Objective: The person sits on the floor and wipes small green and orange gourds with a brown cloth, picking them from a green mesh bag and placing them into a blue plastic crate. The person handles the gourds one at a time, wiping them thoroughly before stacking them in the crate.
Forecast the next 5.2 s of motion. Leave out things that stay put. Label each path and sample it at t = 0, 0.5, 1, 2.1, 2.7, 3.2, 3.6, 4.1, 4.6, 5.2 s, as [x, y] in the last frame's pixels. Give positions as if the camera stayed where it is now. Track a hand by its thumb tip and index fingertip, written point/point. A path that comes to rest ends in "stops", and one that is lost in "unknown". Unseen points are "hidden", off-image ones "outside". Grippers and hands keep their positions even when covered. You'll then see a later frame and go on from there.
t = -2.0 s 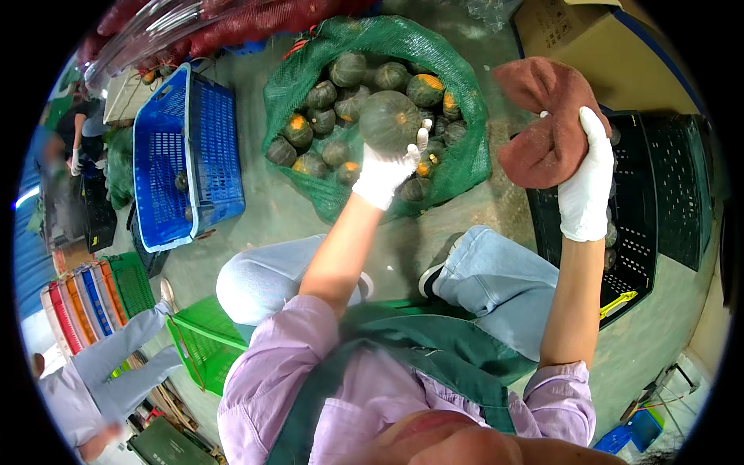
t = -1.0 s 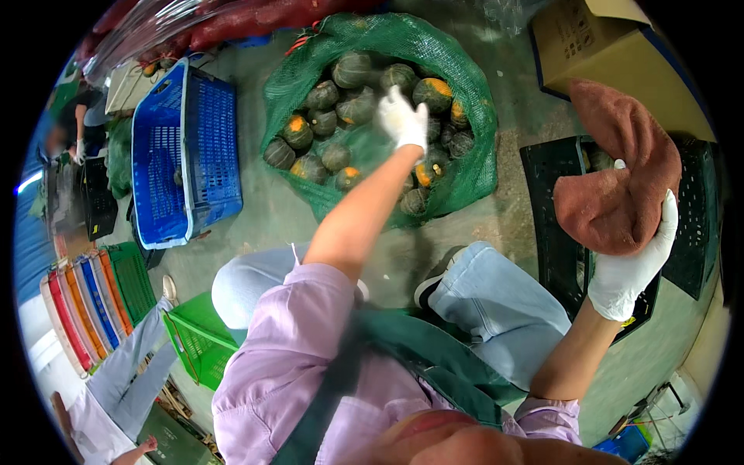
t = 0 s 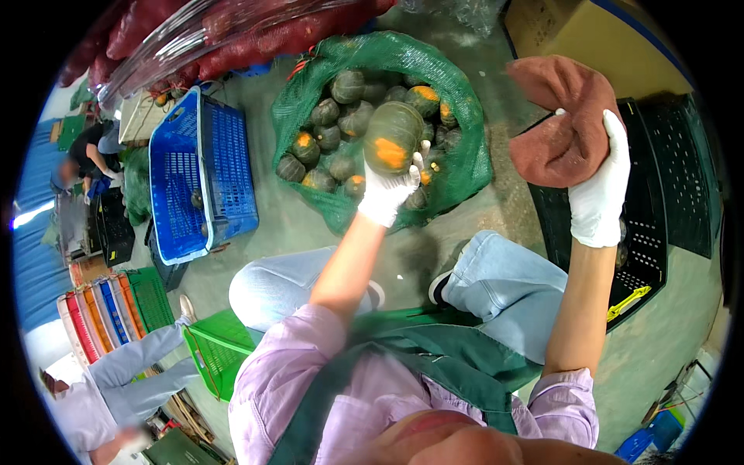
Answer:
brown cloth: [567, 122] [610, 133] [600, 128] [532, 104] [443, 164] [419, 183] [445, 172] [448, 188] [619, 148] [587, 128]
green gourd with orange patch: [393, 137] [533, 141] hidden hidden hidden hidden hidden hidden hidden hidden
striped green gourd: [357, 119] [357, 119] [357, 119] [371, 132] [388, 170] [395, 199] [393, 206] [407, 214] hidden hidden
large dark green gourd: [348, 86] [348, 86] [348, 86] [348, 86] [348, 86] [348, 86] [348, 86] [348, 86] [348, 86] [359, 131]
left hand: [373, 137]/[410, 128] [511, 118]/[533, 120] [380, 121]/[381, 123] [349, 128]/[365, 120] [420, 182]/[422, 133] [371, 155]/[416, 145] [418, 180]/[429, 160] [426, 196]/[441, 174] [583, 159]/[589, 157] [375, 141]/[365, 121]
right hand: [609, 115]/[588, 100] [655, 147]/[631, 120] [630, 143]/[631, 124] [566, 93]/[549, 80] [450, 128]/[445, 116] [401, 166]/[407, 136] [426, 143]/[435, 118] [437, 137]/[449, 120] [651, 126]/[638, 105] [619, 109]/[600, 102]

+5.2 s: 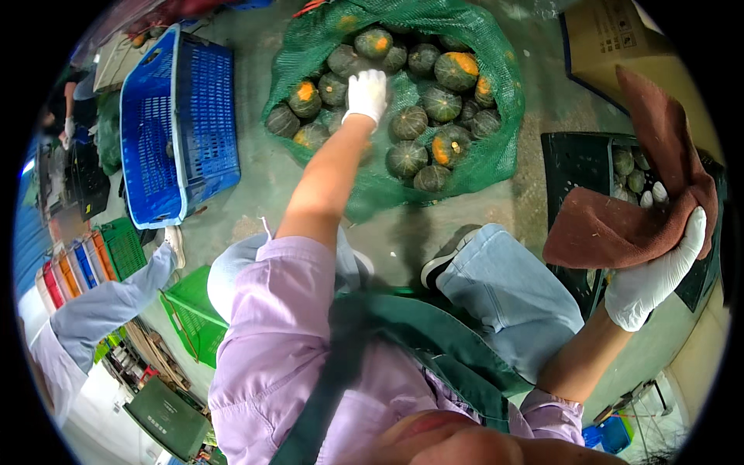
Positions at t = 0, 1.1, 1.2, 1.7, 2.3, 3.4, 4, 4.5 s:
brown cloth: [657, 203] [482, 189] [494, 201] [466, 197] [476, 217] [478, 218] [462, 202] [535, 170]
large dark green gourd: [372, 88] [454, 287] [480, 303] [438, 329] [428, 353] [405, 336] [385, 333] [152, 184]
left hand: [387, 100]/[379, 75] [448, 165]/[422, 120] [455, 203]/[427, 135] [462, 238]/[426, 142] [355, 188]/[402, 127] [417, 233]/[399, 151] [435, 236]/[414, 150] [141, 172]/[146, 171]
right hand: [696, 214]/[679, 185] [486, 160]/[514, 130] [535, 139]/[526, 121] [458, 160]/[472, 120] [522, 151]/[482, 125] [511, 155]/[488, 126] [472, 140]/[472, 122] [578, 133]/[570, 107]

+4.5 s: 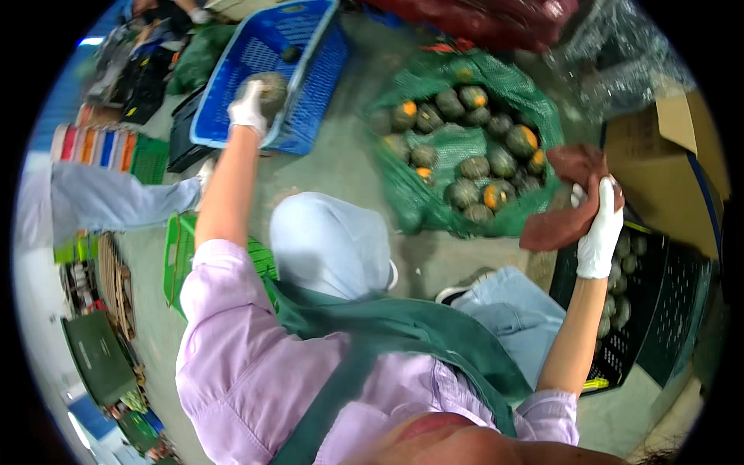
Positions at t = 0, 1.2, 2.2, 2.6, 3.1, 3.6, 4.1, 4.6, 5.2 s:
brown cloth: [575, 203] [594, 200] [561, 217] [666, 259] [642, 236] [618, 204] [610, 214] [576, 189] [523, 216]
dark green gourd: [424, 156] [478, 150] [564, 198] hidden hidden hidden hidden hidden hidden
green gourd with yellow patch: [395, 148] [395, 148] [395, 148] [395, 148] [395, 148] [408, 152] [420, 156] [490, 150] [506, 205]
left hand: [265, 79]/[260, 85] [459, 128]/[485, 138] [559, 225]/[560, 164] [615, 233]/[606, 212] [440, 153]/[418, 138] [419, 164]/[394, 141] [436, 156]/[409, 150] [480, 137]/[483, 131] [491, 181]/[504, 170]
right hand: [605, 181]/[601, 172] [618, 185]/[613, 177] [578, 189]/[583, 178] [686, 253]/[694, 252] [665, 240]/[666, 232] [646, 200]/[647, 194] [641, 210]/[643, 201] [598, 168]/[605, 158] [556, 177]/[538, 168]

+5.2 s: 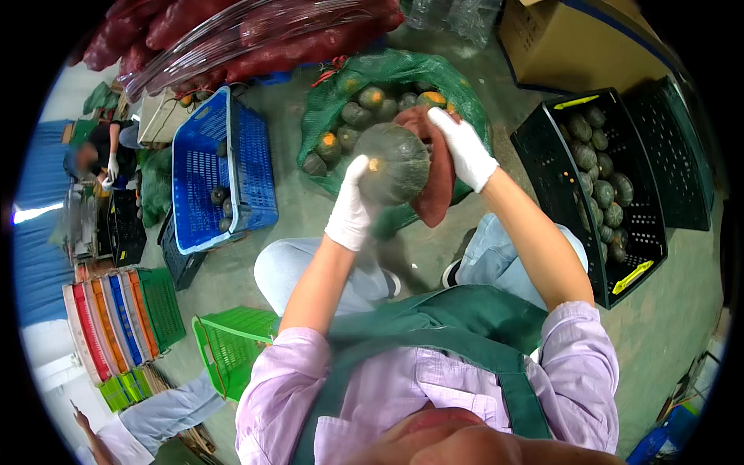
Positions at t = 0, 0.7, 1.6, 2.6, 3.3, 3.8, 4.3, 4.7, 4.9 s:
brown cloth: [434, 163] [423, 161] [430, 172] [542, 98] [504, 99] [453, 113] [564, 94] [527, 92] [507, 91]
green gourd with yellow patch: [391, 164] [375, 168] [400, 170] hidden hidden hidden hidden hidden hidden
left hand: [370, 155]/[388, 139] [383, 148]/[399, 138] [384, 158]/[394, 154] [384, 197]/[378, 196] [390, 179]/[393, 182] [437, 117]/[458, 116] [544, 116]/[550, 119] [376, 200]/[365, 195] [377, 220]/[356, 207]
right hand: [433, 113]/[421, 117] [420, 110]/[418, 109] [427, 122]/[419, 119] [560, 72]/[547, 69] [516, 68]/[510, 68] [452, 112]/[458, 98] [569, 74]/[579, 65] [532, 68]/[543, 58] [513, 66]/[521, 54]

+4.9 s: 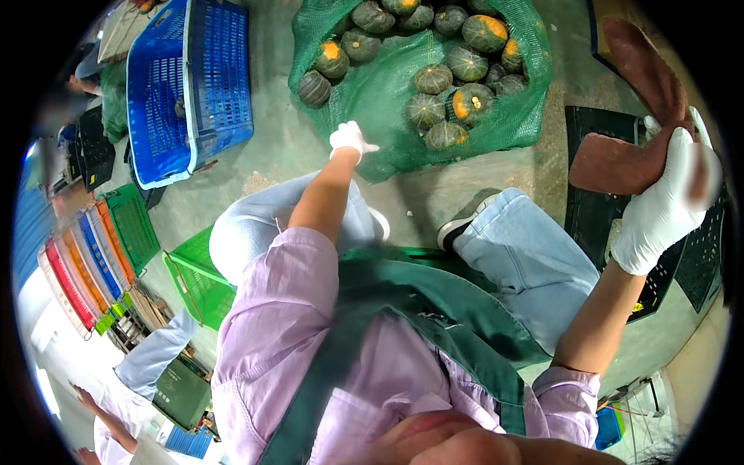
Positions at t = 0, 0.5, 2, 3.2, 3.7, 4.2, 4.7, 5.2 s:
brown cloth: [645, 139] [594, 117] [652, 171] [656, 155] [687, 209] [693, 224] [674, 181] [693, 217]
dark green gourd: hidden [422, 79] [574, 110] hidden hidden hidden hidden hidden
small green gourd: hidden hidden hidden [387, 105] [486, 100] hidden hidden hidden
striped green gourd: [425, 110] [425, 110] [425, 110] [425, 110] [425, 110] [425, 110] [421, 103] [534, 111]
left hand: [376, 146]/[352, 126] [384, 52]/[428, 53] [596, 130]/[580, 93] [368, 92]/[387, 102] [476, 66]/[503, 75] [509, 93]/[497, 77] [435, 106]/[406, 92] [535, 98]/[549, 99]
right hand: [680, 130]/[691, 119] [616, 100]/[627, 78] [698, 170]/[702, 143] [697, 156]/[695, 130] unknown

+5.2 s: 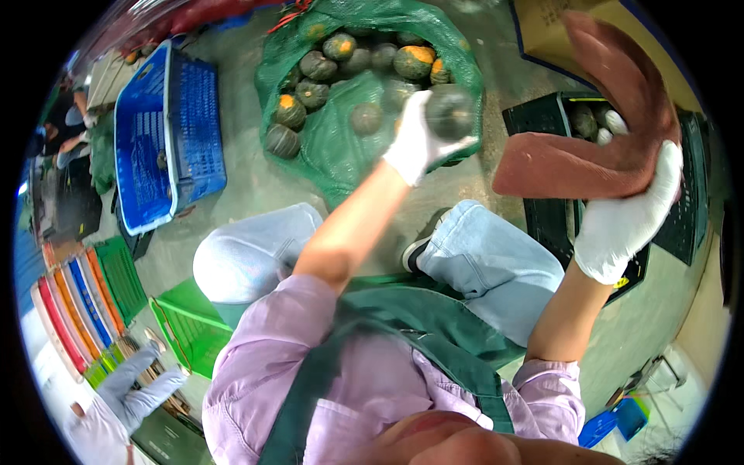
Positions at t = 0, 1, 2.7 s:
brown cloth: [616, 139] [620, 151] [447, 190]
striped green and orange gourd: [386, 154] [375, 138] [386, 145]
left hand: [455, 104]/[471, 103] [358, 135]/[371, 136] [369, 97]/[401, 100]
right hand: [672, 151]/[654, 117] [676, 157]/[654, 121] [440, 145]/[450, 123]

